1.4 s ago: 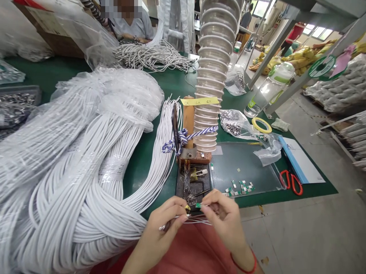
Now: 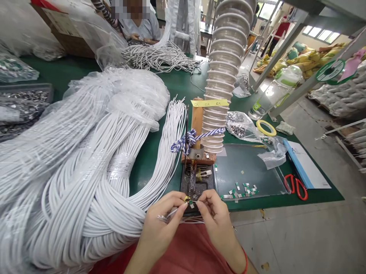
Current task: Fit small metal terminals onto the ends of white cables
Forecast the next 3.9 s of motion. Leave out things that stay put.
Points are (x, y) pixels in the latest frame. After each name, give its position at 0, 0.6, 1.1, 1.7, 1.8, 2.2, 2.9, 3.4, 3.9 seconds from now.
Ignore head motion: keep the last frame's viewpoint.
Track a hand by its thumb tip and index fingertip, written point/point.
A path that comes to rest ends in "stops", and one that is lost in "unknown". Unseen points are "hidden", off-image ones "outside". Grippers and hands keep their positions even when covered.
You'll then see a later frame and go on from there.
small green circuit board with metal plug: (192, 204) (193, 202) (192, 201) (189, 200) (190, 202) (192, 200) (190, 196) stops
right hand: (199, 202)/(199, 208) (196, 200)/(198, 205) (200, 198)/(202, 203) (194, 201)/(193, 205) (194, 202)/(192, 200) (194, 202)/(190, 196) (196, 199)/(196, 203) stops

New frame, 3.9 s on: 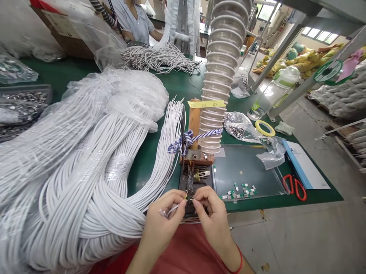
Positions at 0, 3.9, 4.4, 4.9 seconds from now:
white cable: hidden (190, 241) (176, 222) (172, 223)
right hand: (196, 201)/(196, 205) (194, 246)/(195, 240) (193, 217)/(190, 221) (198, 209)/(196, 220)

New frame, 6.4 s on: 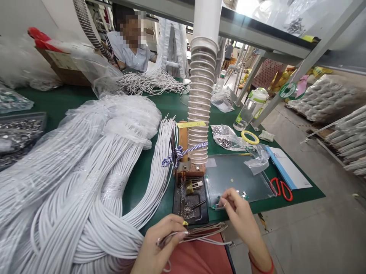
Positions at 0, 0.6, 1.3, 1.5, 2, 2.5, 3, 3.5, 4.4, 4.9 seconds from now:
white cable: (169, 237) (164, 235) (163, 234) (163, 228) (164, 224) (165, 224) (166, 226) (166, 225) (166, 226) (166, 229)
small green circuit board with metal plug: (220, 203) (184, 219) (184, 224) (183, 219) (184, 214) (185, 215) (183, 214) (183, 212) (184, 214) (183, 217)
left hand: (183, 231)/(186, 239) (177, 224)/(180, 232) (177, 223)/(177, 233) (177, 218)/(177, 227) (178, 213)/(179, 221) (178, 214)/(178, 223) (178, 216)/(178, 224) (179, 215)/(179, 223) (179, 216)/(179, 225) (181, 217)/(183, 225)
right hand: (223, 198)/(223, 206) (189, 219)/(187, 223) (191, 219)/(192, 222) (190, 214)/(190, 221) (188, 210)/(188, 216) (192, 207)/(193, 213) (188, 216)/(187, 216) (187, 215)/(188, 220) (187, 216)/(186, 221) (186, 212)/(184, 218)

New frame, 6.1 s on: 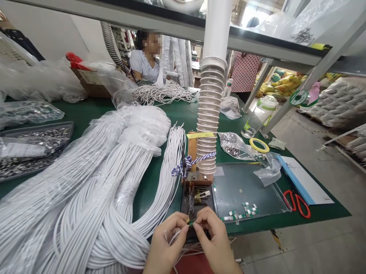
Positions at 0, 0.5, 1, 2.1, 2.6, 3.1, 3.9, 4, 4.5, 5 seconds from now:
white cable: hidden hidden hidden hidden (202, 263) (178, 245) (179, 245) (180, 244) (180, 244) (173, 247)
small green circuit board with metal plug: hidden hidden hidden hidden hidden hidden hidden hidden (231, 210) (190, 235)
right hand: (197, 224)/(197, 232) (195, 223)/(196, 229) (195, 223)/(196, 229) (223, 246)/(221, 254) outside/(195, 272) (190, 241)/(191, 250) (217, 232)/(211, 237) (230, 217)/(226, 221) (231, 212)/(232, 218) (196, 239)/(190, 235)

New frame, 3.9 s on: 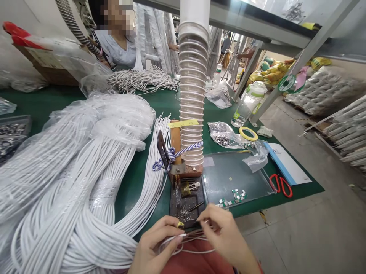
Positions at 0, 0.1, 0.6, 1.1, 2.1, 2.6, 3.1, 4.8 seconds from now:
white cable: (168, 240) (169, 239) (169, 238) (162, 242) (162, 231) (162, 230) (161, 234) (162, 231)
small green circuit board with metal plug: hidden hidden (221, 199) (180, 228) (182, 217) (182, 217) (181, 222) (179, 216)
left hand: (183, 236)/(184, 241) (183, 234)/(185, 238) (181, 234)/(183, 241) (174, 230)/(176, 241) (173, 219)/(177, 229) (174, 218)/(177, 230) (172, 223)/(174, 234) (171, 221)/(175, 231)
right hand: (207, 222)/(201, 228) (220, 206)/(216, 210) (221, 201)/(222, 206) (186, 231)/(180, 228) (187, 215)/(188, 221) (186, 214)/(187, 221) (186, 218)/(190, 221) (185, 217)/(186, 223)

